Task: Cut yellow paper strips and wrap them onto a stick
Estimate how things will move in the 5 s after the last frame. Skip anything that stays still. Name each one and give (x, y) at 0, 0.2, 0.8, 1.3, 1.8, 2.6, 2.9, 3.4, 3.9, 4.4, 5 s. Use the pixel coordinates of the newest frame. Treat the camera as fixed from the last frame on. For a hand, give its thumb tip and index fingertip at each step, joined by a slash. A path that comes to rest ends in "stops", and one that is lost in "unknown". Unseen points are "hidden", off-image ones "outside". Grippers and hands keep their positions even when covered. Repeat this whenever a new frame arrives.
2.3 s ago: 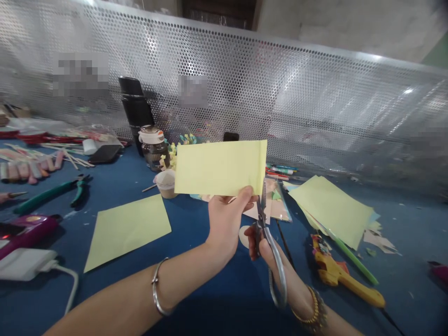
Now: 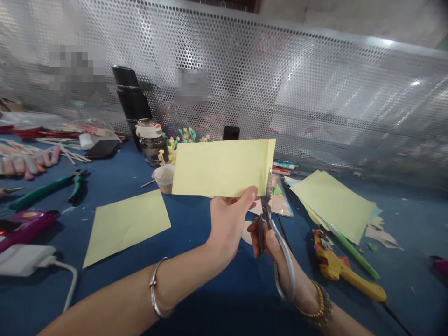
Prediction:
yellow paper sheet: (223, 168) (223, 168) (223, 168) (223, 169) (222, 169) (218, 172) (212, 176) (210, 180) (212, 180) (212, 180) (217, 184)
silver scissors: (273, 230) (273, 229) (273, 229) (273, 228) (273, 228) (270, 227) (271, 229) (273, 226) (274, 225) (274, 224) (279, 223)
left hand: (255, 190)/(255, 188) (256, 191)/(256, 187) (257, 190)/(257, 187) (256, 189)/(257, 188) (255, 188)/(257, 187) (252, 185)/(249, 180) (252, 185)/(244, 180) (253, 188)/(252, 195) (252, 190)/(253, 197) (252, 191)/(253, 198) (258, 195)/(258, 203)
right hand: (266, 230)/(249, 229) (266, 229)/(250, 230) (268, 228)/(252, 234) (266, 228)/(257, 243) (265, 229)/(259, 248) (260, 230)/(265, 259) (262, 231)/(264, 261) (265, 229)/(261, 250) (266, 227)/(266, 253) (264, 227)/(268, 257) (271, 224)/(263, 245)

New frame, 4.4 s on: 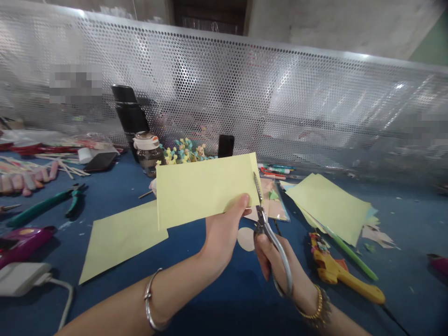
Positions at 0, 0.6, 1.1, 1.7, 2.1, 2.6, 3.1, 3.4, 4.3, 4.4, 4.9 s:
yellow paper sheet: (206, 189) (212, 193) (211, 194) (213, 195) (214, 196) (213, 196) (214, 198) (219, 199) (217, 204) stops
silver scissors: (267, 230) (272, 228) (272, 228) (272, 228) (274, 229) (273, 228) (274, 229) (277, 227) stops
left hand: (244, 198)/(247, 205) (250, 202)/(252, 210) (250, 202)/(252, 212) (251, 202)/(253, 211) (252, 205)/(254, 212) (252, 206)/(254, 212) (253, 206)/(256, 215) (256, 209)/(260, 221) (258, 212)/(265, 228) (257, 212)/(263, 225) (255, 212)/(258, 219)
right hand: (258, 233)/(264, 263) (264, 230)/(259, 251) (263, 232)/(264, 257) (263, 230)/(263, 255) (263, 230)/(263, 254) (261, 230)/(263, 254) (265, 228)/(264, 252) (269, 226)/(267, 251) (266, 227)/(267, 254) (265, 228)/(267, 254) (264, 226)/(266, 249)

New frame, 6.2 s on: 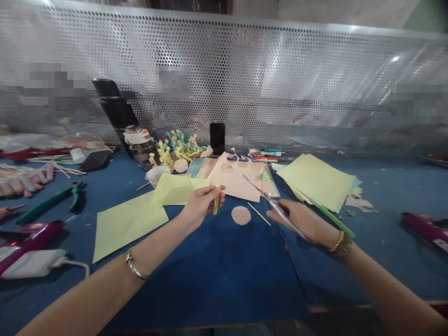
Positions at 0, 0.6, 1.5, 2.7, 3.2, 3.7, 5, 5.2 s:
silver scissors: (274, 205) (253, 190) stops
yellow hot glue gun: (315, 228) (315, 228) (315, 228) hidden (297, 183) (267, 198) (266, 204) (265, 204)
narrow yellow paper strip: (216, 203) (214, 207) (220, 211) (217, 211) (217, 212) (215, 210) (223, 213) (223, 214)
thin yellow stick: (259, 214) (252, 207) (235, 212) (242, 212) stops
left hand: (222, 190)/(225, 190) (221, 194)/(222, 195) (225, 201)/(227, 205) (223, 201)/(225, 204) (224, 200)/(225, 203) (222, 198)/(222, 202) (230, 194)/(229, 197) (230, 195)/(229, 197)
right hand: (267, 212)/(278, 219) (258, 210)/(260, 215) (233, 209)/(232, 207) unknown

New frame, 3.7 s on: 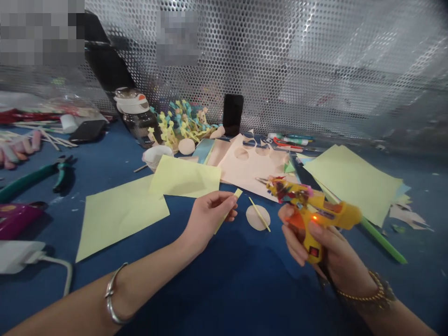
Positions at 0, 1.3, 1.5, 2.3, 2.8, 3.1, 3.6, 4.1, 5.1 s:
yellow hot glue gun: (314, 212) (306, 217) (304, 217) (305, 217) (304, 216) (305, 216) (305, 215) (304, 215) (366, 262)
narrow yellow paper strip: (228, 211) (238, 216) (238, 217) (239, 217) (238, 217) (239, 217) (239, 216) (239, 216) (243, 213)
left hand: (238, 197)/(238, 201) (250, 193)/(246, 195) (250, 194)/(247, 195) (251, 194)/(246, 196) (251, 195)/(246, 196) (251, 195)/(247, 197) (251, 195)/(247, 197) (250, 194)/(246, 196) (256, 192)/(251, 191)
right hand: (304, 222)/(286, 220) (281, 217)/(281, 231) (280, 217)/(281, 231) (281, 217)/(282, 231) (281, 217)/(284, 233) (280, 217)/(285, 234) (281, 217)/(286, 235) (280, 218)/(286, 236) (360, 269)/(363, 242)

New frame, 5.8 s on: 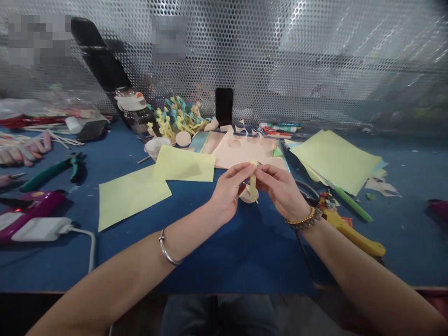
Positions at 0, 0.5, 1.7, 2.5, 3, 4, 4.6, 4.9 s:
narrow yellow paper strip: (253, 181) (276, 181) (271, 192) (268, 199) (268, 199) (271, 201) stops
thin yellow stick: (254, 199) (256, 199) (243, 185) (248, 188) (249, 187) stops
left hand: (256, 166)/(252, 167) (253, 196)/(258, 199) (250, 177)/(251, 174) (256, 180)/(255, 179) stops
right hand: (256, 171)/(254, 174) (278, 166)/(279, 172) (266, 176)/(270, 181) (260, 183)/(264, 188) (260, 185)/(264, 188) (260, 184)/(260, 184) stops

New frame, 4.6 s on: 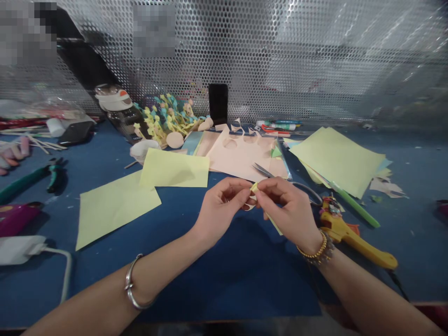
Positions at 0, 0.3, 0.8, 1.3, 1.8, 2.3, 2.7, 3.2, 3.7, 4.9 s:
narrow yellow paper strip: (270, 215) (270, 215) (268, 216) (264, 211) (253, 189) (257, 218) (259, 221) (257, 224) (258, 222) (269, 203)
thin yellow stick: (248, 194) (248, 193) (248, 194) (248, 193) (248, 192) (249, 190) hidden hidden hidden (253, 186)
right hand: (257, 193)/(256, 192) (256, 193)/(256, 191) (255, 196)/(255, 193) (256, 197)/(254, 194) (257, 197)/(254, 194) (261, 186)/(256, 188) (256, 191)/(253, 191) (256, 192)/(254, 191) (255, 194)/(252, 192) (262, 184)/(255, 183)

